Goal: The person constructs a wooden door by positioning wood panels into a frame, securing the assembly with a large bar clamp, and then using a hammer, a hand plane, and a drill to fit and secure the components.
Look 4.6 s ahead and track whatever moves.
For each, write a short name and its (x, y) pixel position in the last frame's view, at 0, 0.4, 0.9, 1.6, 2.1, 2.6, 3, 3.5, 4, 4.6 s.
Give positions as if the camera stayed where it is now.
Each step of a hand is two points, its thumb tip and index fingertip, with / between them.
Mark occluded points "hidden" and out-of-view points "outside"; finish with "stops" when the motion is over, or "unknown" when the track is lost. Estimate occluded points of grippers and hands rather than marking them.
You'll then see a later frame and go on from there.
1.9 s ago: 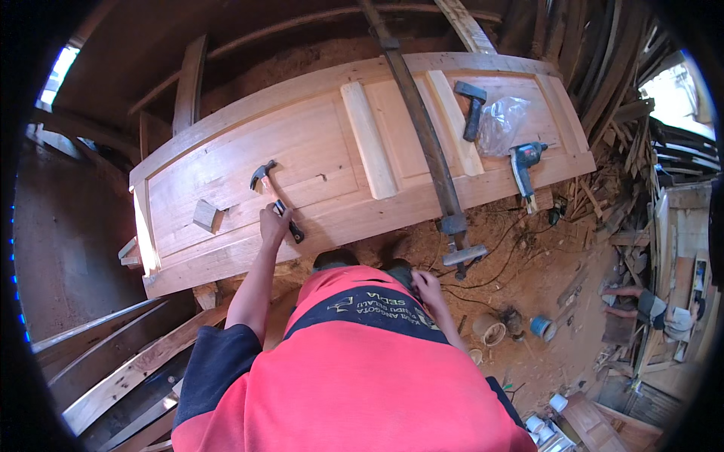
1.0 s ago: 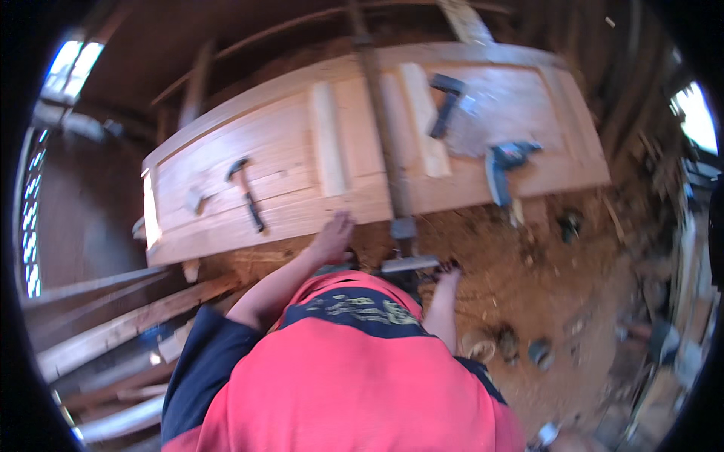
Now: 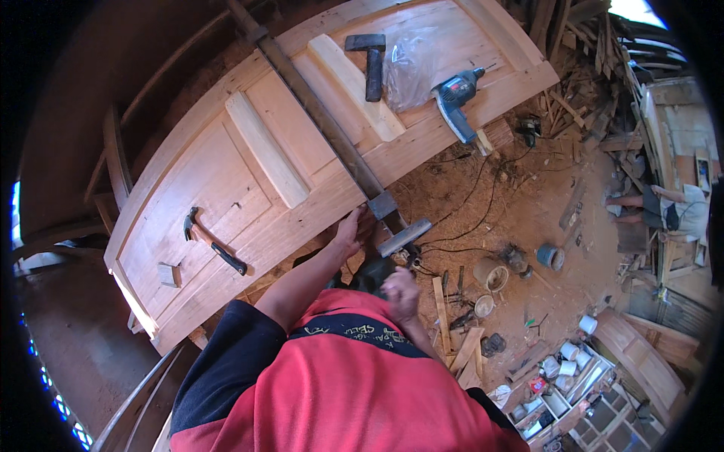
long metal bar clamp: (324, 124) (324, 124) (324, 124) (310, 115) (317, 106) (327, 109) (313, 100) (297, 100) (239, 149) (181, 235)
small reddish wooden block: (365, 224) (374, 219) (326, 242) (266, 208) stops
small thin wooden block: hidden hidden hidden hidden (258, 57) (216, 83) (314, 177) (324, 172) (307, 230) (228, 294)
left hand: (361, 206)/(367, 209) (369, 201)/(376, 202) (323, 240)/(328, 238) (232, 108)/(226, 104) (262, 58)/(261, 62) (204, 75)/(214, 80) (320, 152)/(325, 153) (330, 142)/(334, 147) (296, 207)/(299, 202) (203, 270)/(211, 269)
right hand: (390, 284)/(385, 289) (440, 240)/(429, 231) (392, 290)/(393, 290) (414, 248)/(413, 239) (417, 249)/(418, 248) (417, 254)/(422, 253) (410, 251)/(410, 245) (426, 254)/(421, 253) (419, 243)/(416, 243) (335, 289)/(334, 283)

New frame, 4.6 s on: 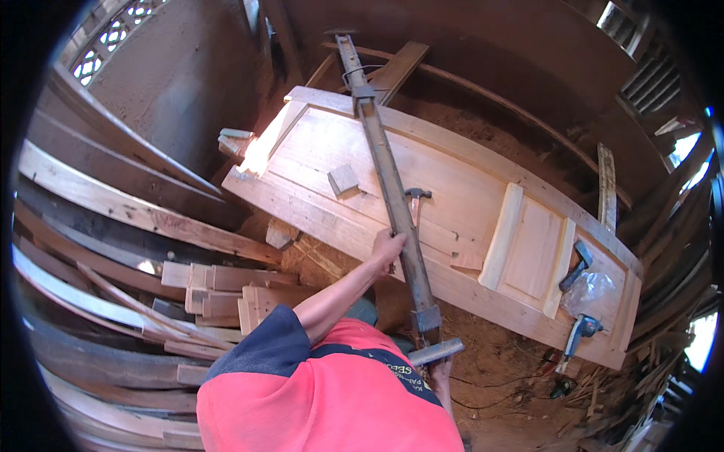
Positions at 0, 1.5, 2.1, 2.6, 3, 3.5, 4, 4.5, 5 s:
long metal bar clamp: (391, 186) (305, 139) (303, 145) (292, 144) (288, 142) (292, 144) (306, 160) stops
left hand: (405, 235)/(404, 241) (275, 260)/(267, 247) (280, 254)/(270, 250) (250, 252)/(244, 246) (245, 247)/(240, 238) (240, 255)/(235, 249) (249, 258)/(247, 255) stops
right hand: (434, 350)/(435, 346) (278, 252)/(275, 256) (287, 255)/(290, 259) (383, 261)/(383, 258) (357, 238)/(359, 237) (352, 209)/(353, 209) (342, 168)/(343, 170) (313, 145)/(321, 147) (312, 146)/(321, 147)

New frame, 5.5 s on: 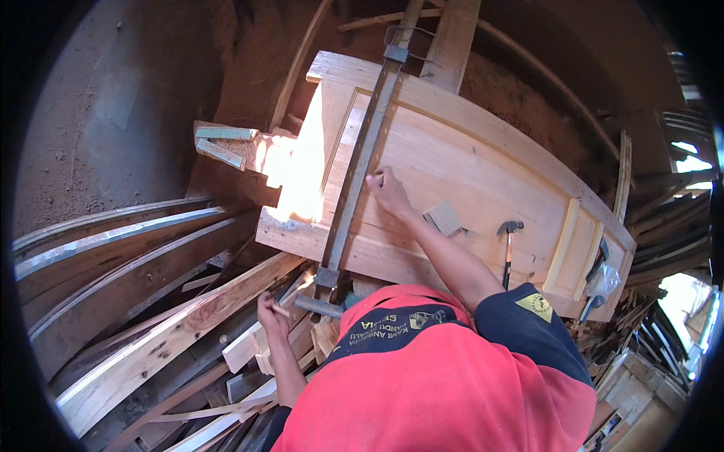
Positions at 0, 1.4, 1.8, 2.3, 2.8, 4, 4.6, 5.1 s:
long metal bar clamp: (361, 160) (381, 121) (377, 118) stops
small thin wooden block: (279, 310) (393, 141) (434, 78) (404, 83) stops
left hand: (267, 299)/(268, 293) (399, 168)/(393, 154) (371, 170)/(371, 144) (374, 168)/(377, 145) (374, 169)/(376, 146) stops
right hand: (371, 176)/(382, 172) (395, 148)/(387, 149) (440, 85)/(439, 80) (407, 84)/(405, 84) stops

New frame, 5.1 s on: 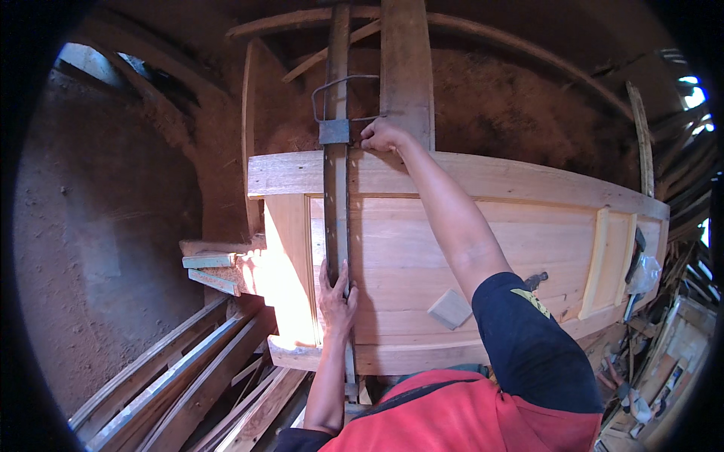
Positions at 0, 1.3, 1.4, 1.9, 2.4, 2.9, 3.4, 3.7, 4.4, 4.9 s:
long metal bar clamp: (336, 220) (339, 250) (341, 253) (346, 305) (340, 287) (343, 364) (338, 367) (338, 367) (338, 367) (342, 352)
small reddish wooden block: hidden (571, 316) (571, 316) (569, 296) (577, 303) (387, 422) (308, 399) (320, 368) (297, 384) (304, 374)
left hand: (354, 286)/(346, 262) (351, 335)/(346, 322) (354, 343)/(349, 331) (336, 376)/(323, 366) (361, 393)/(346, 392) (364, 416)/(355, 408) (298, 386)/(290, 381) (314, 356)/(309, 351) (284, 364)/(274, 357) (290, 374)/(286, 368)
right hand: (362, 147)/(361, 142) (500, 320)/(502, 312) (518, 327)/(522, 319) (563, 309)/(568, 292) (568, 301)/(579, 289) (391, 402)/(383, 389) (363, 396)/(356, 383) (414, 368)/(412, 358) (396, 369)/(390, 358) (348, 350)/(337, 344)

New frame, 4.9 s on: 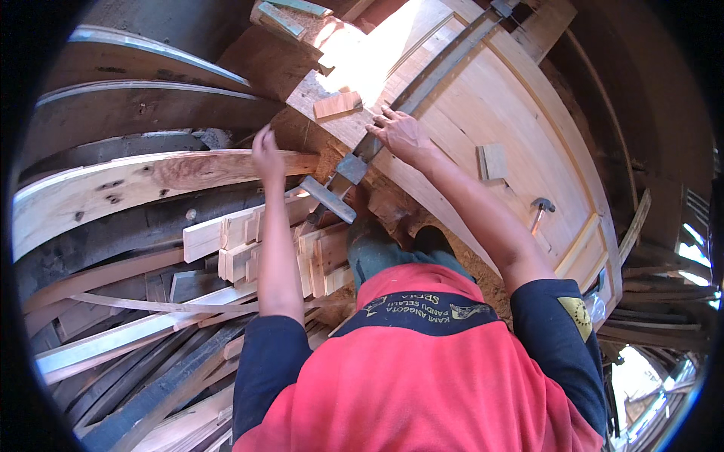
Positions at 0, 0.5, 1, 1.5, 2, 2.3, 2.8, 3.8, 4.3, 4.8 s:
long metal bar clamp: (421, 88) (413, 86) (417, 83) (419, 85) (418, 84) (414, 85) (416, 85) (405, 95) (395, 102) (395, 102)
small reddish wooden block: (337, 106) (337, 106) (337, 106) (337, 106) (337, 106) (337, 106) (311, 119) (329, 156) stops
left hand: (272, 140)/(271, 132) (338, 225)/(337, 222) (263, 217)/(269, 200) (242, 244)/(261, 216) (276, 237)/(318, 226) (247, 171)/(237, 164) (302, 135)/(297, 117) (332, 150)/(330, 146) (339, 152)/(335, 152) (333, 152)/(334, 152)
right hand: (373, 133)/(363, 126) (374, 131)/(364, 127) (376, 129)/(373, 125) (374, 131)/(376, 131) (371, 134)/(372, 134) (368, 135)/(371, 134) (371, 133)/(372, 132) (372, 137)/(361, 128) (368, 181)/(378, 158) (368, 181)/(376, 158)

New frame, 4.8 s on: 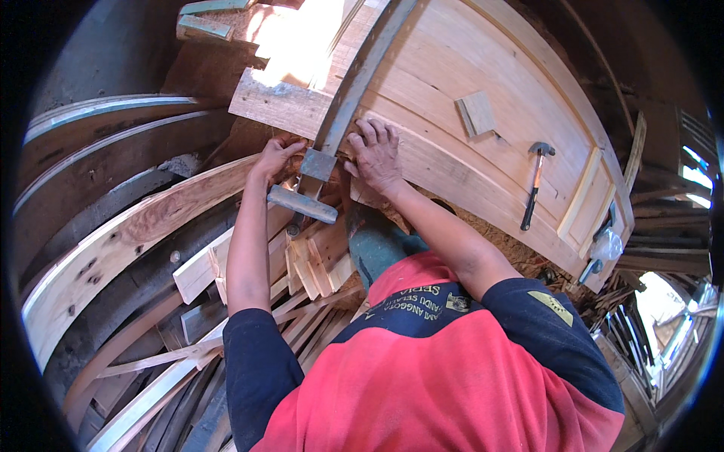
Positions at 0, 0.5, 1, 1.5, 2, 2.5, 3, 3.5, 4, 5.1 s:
left hand: (304, 143)/(306, 141) (305, 144)/(308, 141) (307, 142)/(309, 139) (305, 143)/(306, 139) (299, 212)/(301, 203) (339, 227)/(342, 227) (253, 209)/(259, 204) (332, 242)/(346, 241) (239, 224)/(257, 210) (330, 232)/(357, 231)
right hand: (349, 165)/(352, 139) (350, 155)/(344, 128) (346, 142)/(337, 125) (349, 143)/(336, 124) (348, 154)/(335, 124) (351, 139)/(339, 121) (348, 146)/(336, 122) (348, 144)/(338, 122) (350, 143)/(340, 122) (353, 140)/(340, 122)

